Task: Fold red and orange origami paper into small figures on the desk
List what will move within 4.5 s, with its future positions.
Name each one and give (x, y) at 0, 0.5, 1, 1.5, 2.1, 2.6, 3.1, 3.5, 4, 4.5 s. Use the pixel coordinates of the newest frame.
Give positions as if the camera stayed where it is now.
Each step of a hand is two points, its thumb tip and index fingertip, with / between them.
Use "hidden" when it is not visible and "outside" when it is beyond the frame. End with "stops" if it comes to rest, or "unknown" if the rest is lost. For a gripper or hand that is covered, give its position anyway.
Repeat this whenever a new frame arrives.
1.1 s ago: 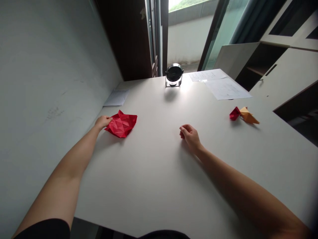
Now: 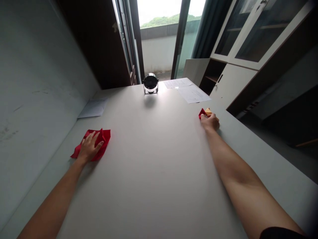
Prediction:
red origami paper figure: (202, 114) (162, 127) (141, 142) (146, 145) (146, 141) (142, 141) (141, 141) (138, 138) (134, 139) (140, 136)
left hand: (103, 141)/(101, 133) (139, 141)/(141, 135) (144, 140)/(144, 141) (148, 142)/(147, 144) (144, 144)/(148, 142) (143, 138)/(143, 137) (141, 138)/(142, 139) (139, 137)/(140, 138) (133, 137)/(132, 137) (141, 139)/(141, 136)
right hand: (203, 115)/(208, 117) (169, 129)/(170, 131) (148, 138)/(147, 140) (147, 139)/(147, 141) (153, 132)/(154, 134) (150, 136)/(154, 137) (147, 145)/(146, 146) (147, 145)/(146, 146) (146, 148)/(144, 150) (151, 134)/(147, 137)

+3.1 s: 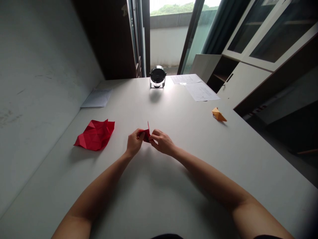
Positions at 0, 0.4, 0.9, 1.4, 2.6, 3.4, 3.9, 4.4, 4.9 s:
red origami paper figure: (147, 135) (144, 132) (140, 132) (145, 130) (147, 130) (152, 138) (151, 137) (152, 138) (149, 134)
left hand: (145, 133)/(146, 133) (143, 131)/(144, 132) (136, 130)/(136, 130) (146, 133)/(145, 130) (139, 129)/(143, 130) (147, 133)/(149, 133) (143, 130)/(146, 130) (143, 130)/(146, 130) (135, 126)/(137, 126)
right hand: (151, 140)/(150, 141) (151, 140)/(150, 141) (150, 143)/(147, 145) (156, 129)/(151, 131) (162, 126)/(164, 128) (157, 131)/(156, 132) (157, 130)/(157, 131) (157, 130)/(156, 132) (160, 128)/(160, 129)

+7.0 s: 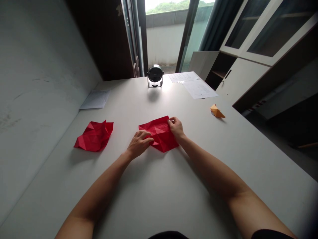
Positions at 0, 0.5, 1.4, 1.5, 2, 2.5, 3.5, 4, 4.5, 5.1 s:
red origami paper figure: (160, 134) (155, 135) (99, 133) (100, 133) (98, 134) (102, 132) (100, 134) stops
orange origami paper figure: (217, 112) (217, 112) (217, 112) (217, 112) (217, 112) (216, 110) (151, 136) (155, 141) (155, 134) (150, 136)
left hand: (152, 143)/(154, 141) (139, 147)/(143, 147) (98, 134)/(100, 129) (106, 133)/(105, 127) (110, 134)/(107, 127) (112, 131)/(110, 126) (149, 133)/(149, 133) (149, 137)/(152, 136) (151, 135)/(153, 139) (147, 134)/(148, 135)
right hand: (168, 120)/(168, 121) (165, 120)/(166, 122) (111, 126)/(110, 125) (113, 127)/(113, 127) (183, 112)/(182, 112) (210, 111)/(216, 113) (155, 134)/(154, 135) (154, 137)/(152, 137) (159, 129)/(159, 131) (160, 133)/(159, 134)

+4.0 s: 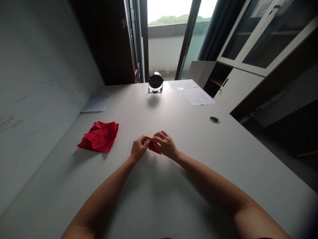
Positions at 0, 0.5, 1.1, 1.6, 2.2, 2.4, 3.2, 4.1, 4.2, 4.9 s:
orange origami paper figure: (154, 145) (154, 139) (150, 140) (149, 139) (151, 142) (149, 140) (145, 137) (148, 134) (148, 135) (150, 139)
left hand: (148, 142)/(152, 141) (151, 140)/(152, 144) (146, 138)/(148, 139) (145, 138)/(147, 137) (146, 142)/(149, 141) (144, 140)/(146, 140) (140, 135)/(140, 136) (144, 137)/(146, 134) (144, 137)/(147, 135) (149, 138)/(152, 136)
right hand: (153, 141)/(152, 142) (158, 134)/(158, 136) (159, 138)/(159, 139) (157, 144)/(155, 142) (159, 141)/(157, 141) (158, 143)/(156, 143) (156, 148)/(153, 148) (156, 142)/(152, 145) (155, 144)/(151, 144) (158, 141)/(157, 142)

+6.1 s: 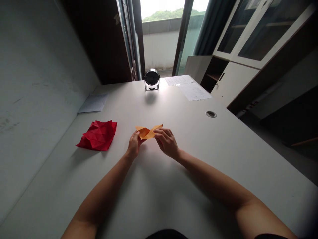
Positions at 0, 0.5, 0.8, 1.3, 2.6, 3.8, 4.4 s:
orange origami paper figure: (149, 133) (153, 138) (153, 140) (156, 133) (150, 134) (145, 131) (149, 134)
left hand: (140, 131)/(144, 130) (151, 137)/(150, 131) (152, 140)/(151, 133) (148, 135)/(151, 132) (138, 132)/(139, 135) (137, 130)/(139, 131) (139, 129)/(140, 129)
right hand: (156, 139)/(154, 139) (159, 134)/(157, 135) (159, 134)/(158, 135) (167, 127)/(166, 128) (149, 141)/(148, 145) (159, 133)/(161, 139) (161, 131)/(159, 134)

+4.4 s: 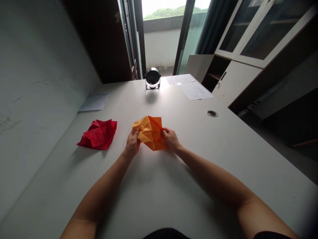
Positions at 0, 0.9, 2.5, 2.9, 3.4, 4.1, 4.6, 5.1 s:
orange origami paper figure: (150, 133) (153, 126) (98, 133) (100, 132) (101, 131) (98, 135) (90, 136) (90, 136)
left hand: (139, 128)/(140, 128) (146, 133)/(144, 137) (91, 126)/(89, 127) (107, 133)/(104, 130) (114, 133)/(109, 126) (107, 136)/(101, 129) (124, 137)/(123, 128) (145, 150)/(143, 135)
right hand: (162, 130)/(160, 134) (168, 125)/(168, 131) (127, 137)/(130, 143) (133, 138)/(136, 143) (140, 131)/(142, 135) (141, 135)/(141, 137) (158, 142)/(155, 141) (155, 148)/(152, 135)

